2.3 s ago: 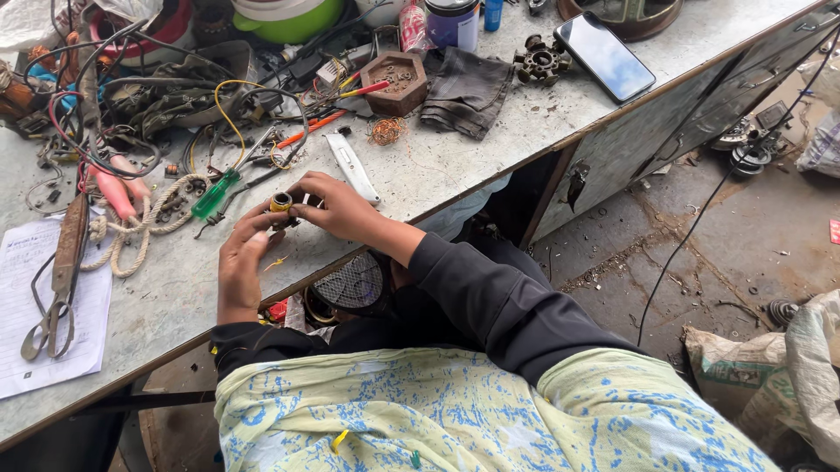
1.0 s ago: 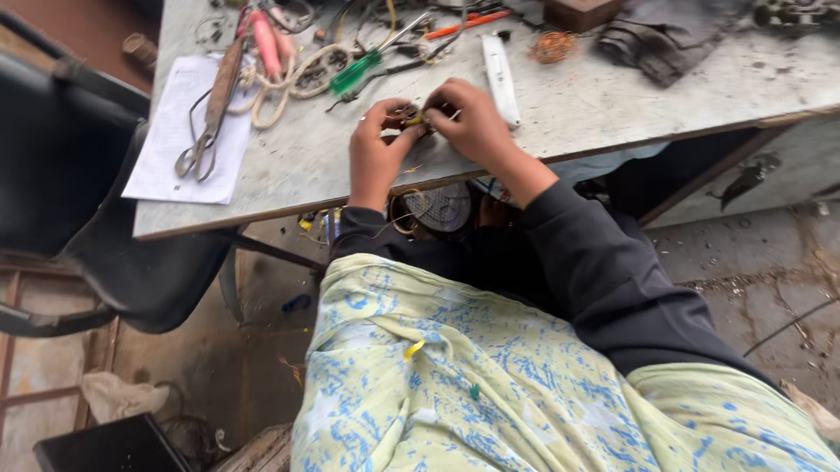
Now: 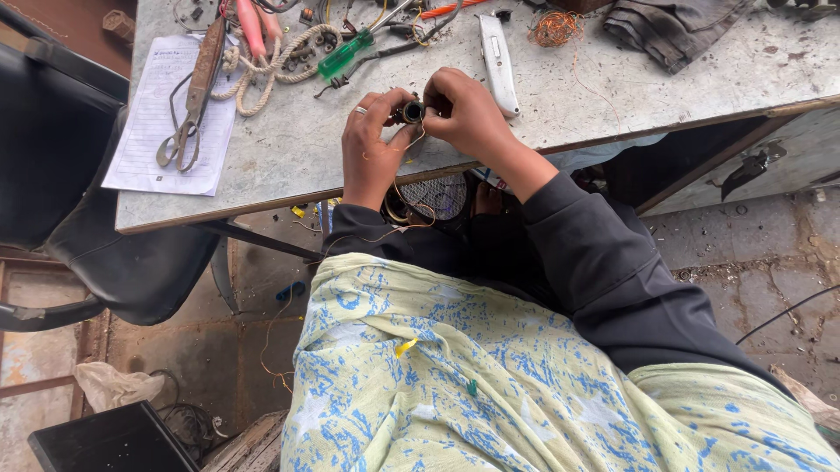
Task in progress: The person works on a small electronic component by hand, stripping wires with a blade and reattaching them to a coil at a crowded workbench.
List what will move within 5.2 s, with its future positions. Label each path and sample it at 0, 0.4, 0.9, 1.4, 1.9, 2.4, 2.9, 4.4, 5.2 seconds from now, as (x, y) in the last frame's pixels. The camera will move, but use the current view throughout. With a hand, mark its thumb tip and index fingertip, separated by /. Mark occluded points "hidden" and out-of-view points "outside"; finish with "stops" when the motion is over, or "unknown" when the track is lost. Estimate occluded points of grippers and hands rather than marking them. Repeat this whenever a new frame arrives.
small yellow-green coil component: (411, 113) (413, 108) (418, 105) (418, 100) (401, 109) (382, 99) (384, 152) (438, 298) (480, 323)
thin copper wire strand: (409, 144) (404, 154) (401, 153) hidden hidden hidden (429, 247) (519, 254) (487, 292)
left hand: (420, 127)/(408, 97) (415, 120)/(405, 94) (405, 109)/(390, 76) (420, 121)/(400, 78) (399, 104)/(395, 83) (368, 82)/(375, 70) (396, 139)/(402, 132) (448, 284)/(447, 277) (490, 306)/(505, 291)
right hand: (428, 114)/(435, 102) (436, 88)/(440, 84) (420, 115)/(412, 84) (430, 90)/(438, 89) (470, 79)/(466, 69) (473, 92)/(477, 51) (415, 194)/(366, 119) (644, 133)/(624, 138) (473, 260)/(463, 270)

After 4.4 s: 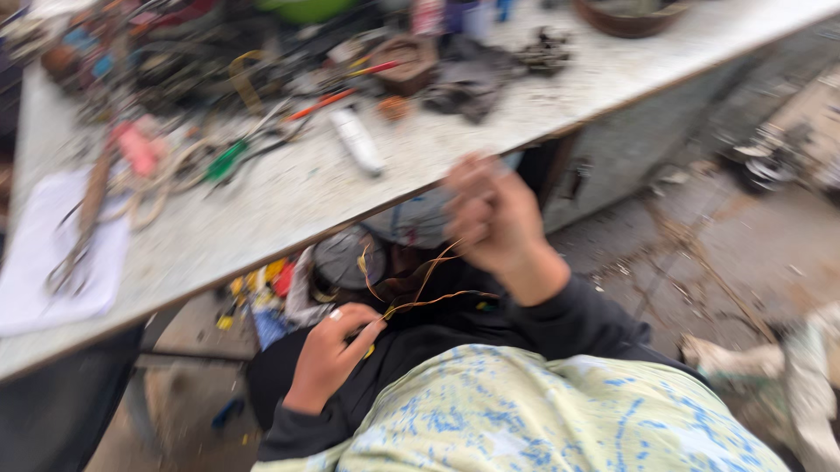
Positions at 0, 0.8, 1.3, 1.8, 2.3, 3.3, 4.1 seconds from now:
small yellow-green coil component: (369, 344) (417, 362) (426, 362) (400, 347) (405, 360) (375, 328) hidden
thin copper wire strand: (423, 282) (412, 327) (421, 341) (413, 319) (405, 296) (385, 294) hidden
left hand: (375, 328)/(374, 322) (423, 343)/(434, 326) (427, 360)/(431, 327) (411, 322)/(419, 317) (424, 334)/(422, 304) (378, 302)/(380, 296) (394, 305)/(398, 301)
right hand: (477, 168)/(467, 173) (386, 297)/(381, 308) (382, 280)/(372, 308) (388, 311)/(376, 279) (396, 301)/(406, 300) (403, 298)/(400, 286) (395, 320)/(376, 301)

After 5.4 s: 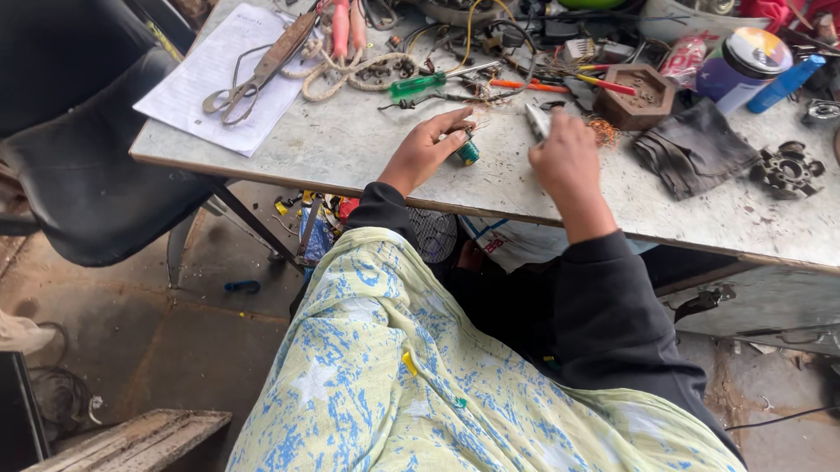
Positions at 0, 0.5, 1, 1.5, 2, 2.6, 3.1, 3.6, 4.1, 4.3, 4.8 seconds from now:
white utility knife: (541, 128) (559, 166) (600, 163) (527, 164) (528, 160) (515, 167) (523, 166) (524, 163) (532, 160) stops
left hand: (461, 137)/(470, 111) (465, 136)/(469, 119) (465, 134)/(467, 122) (464, 136)/(472, 121) (465, 138)/(472, 123) (458, 140)/(465, 125) (460, 143)/(466, 121) (463, 150)/(476, 118) stops
right hand: (543, 143)/(559, 109) (576, 160)/(559, 121) (590, 149)/(577, 147) (494, 163)/(494, 130) (482, 152)/(489, 135) (474, 159)/(480, 145) (483, 156)/(490, 133) (480, 154)/(486, 132) (485, 148)/(490, 132) (484, 151)/(488, 135) (484, 155)/(487, 139)

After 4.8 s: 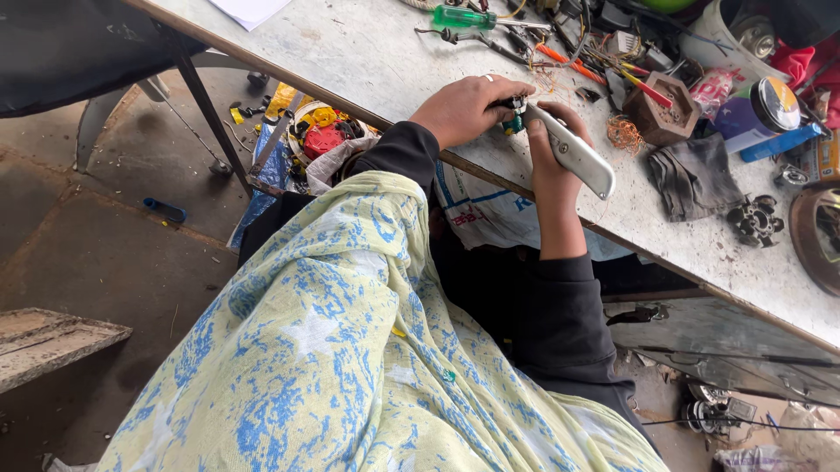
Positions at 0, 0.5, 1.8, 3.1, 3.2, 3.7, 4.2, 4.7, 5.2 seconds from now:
small yellow-green coil component: (513, 115) (512, 115) (512, 107) (509, 105) (509, 104) (510, 107) (510, 104) stops
left hand: (510, 113)/(534, 85) (509, 112)/(533, 84) (508, 106)/(528, 76) (509, 102)/(527, 75) (509, 101)/(526, 73) (511, 103)/(527, 77) (509, 100)/(527, 74) stops

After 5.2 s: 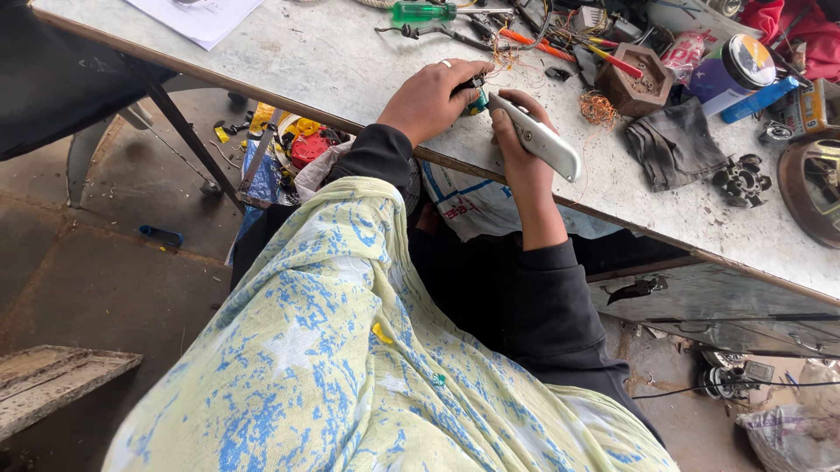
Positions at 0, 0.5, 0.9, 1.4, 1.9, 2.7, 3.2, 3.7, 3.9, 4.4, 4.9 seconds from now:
small yellow-green coil component: (474, 96) (463, 72) (475, 66) (474, 88) (484, 94) (481, 113) (476, 122) (501, 117) (507, 116) (477, 77) (498, 98)
white utility knife: (534, 136) (560, 131) (530, 122) (544, 89) stops
white paper sheet: (203, 17) (203, 17) (203, 17) (203, 17) (203, 17) (203, 17) (203, 17) (203, 17) (203, 17) outside outside
left hand: (476, 94)/(489, 63) (464, 67)/(469, 44) (471, 76)/(469, 38) (481, 111)/(484, 56) (486, 117)/(492, 72) (467, 80)/(470, 92) (463, 107)/(470, 46) (431, 87)/(440, 33) (415, 77)/(416, 22) (457, 111)/(451, 62) (502, 112)/(489, 97)
right hand: (497, 116)/(504, 97) (527, 105)/(535, 91) (550, 114)/(544, 84) (496, 117)/(496, 86) (501, 121)/(502, 93) (493, 129)/(495, 106) (521, 132)/(515, 94) (268, 51)/(262, 23) (220, 41)/outside (210, 14)/outside (211, 2)/outside

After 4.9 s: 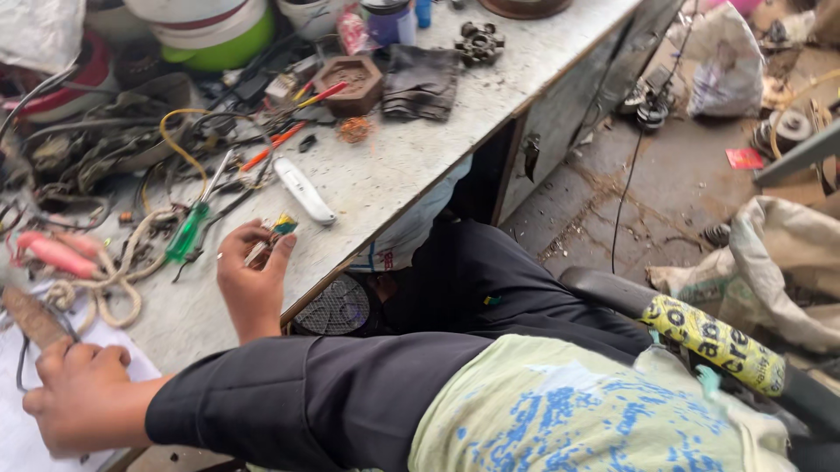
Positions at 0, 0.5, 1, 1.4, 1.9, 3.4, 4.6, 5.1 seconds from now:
small yellow-green coil component: (274, 232) (259, 248) (266, 252) (246, 252) (260, 250) (265, 253) (267, 266) (267, 265)
large rusty scissors: (37, 321) (27, 343) (62, 337) (331, 24) (309, 228) (311, 246) (311, 261) (312, 220)
white paper sheet: (66, 380) (75, 379) (56, 403) stops
left hand: (289, 235)/(270, 238) (241, 250)/(226, 251) (265, 245)/(237, 228) (260, 262)/(229, 244) (279, 256)/(252, 235) (283, 259)/(258, 240) (285, 269)/(256, 255) (281, 275)/(252, 260)
right hand: (36, 446)/(34, 390) (29, 413)/(38, 348) (124, 366)/(93, 311) (346, 151)/(345, 64) (370, 285)/(334, 229) (361, 285)/(329, 234) (353, 289)/(319, 235) (365, 275)/(337, 232)

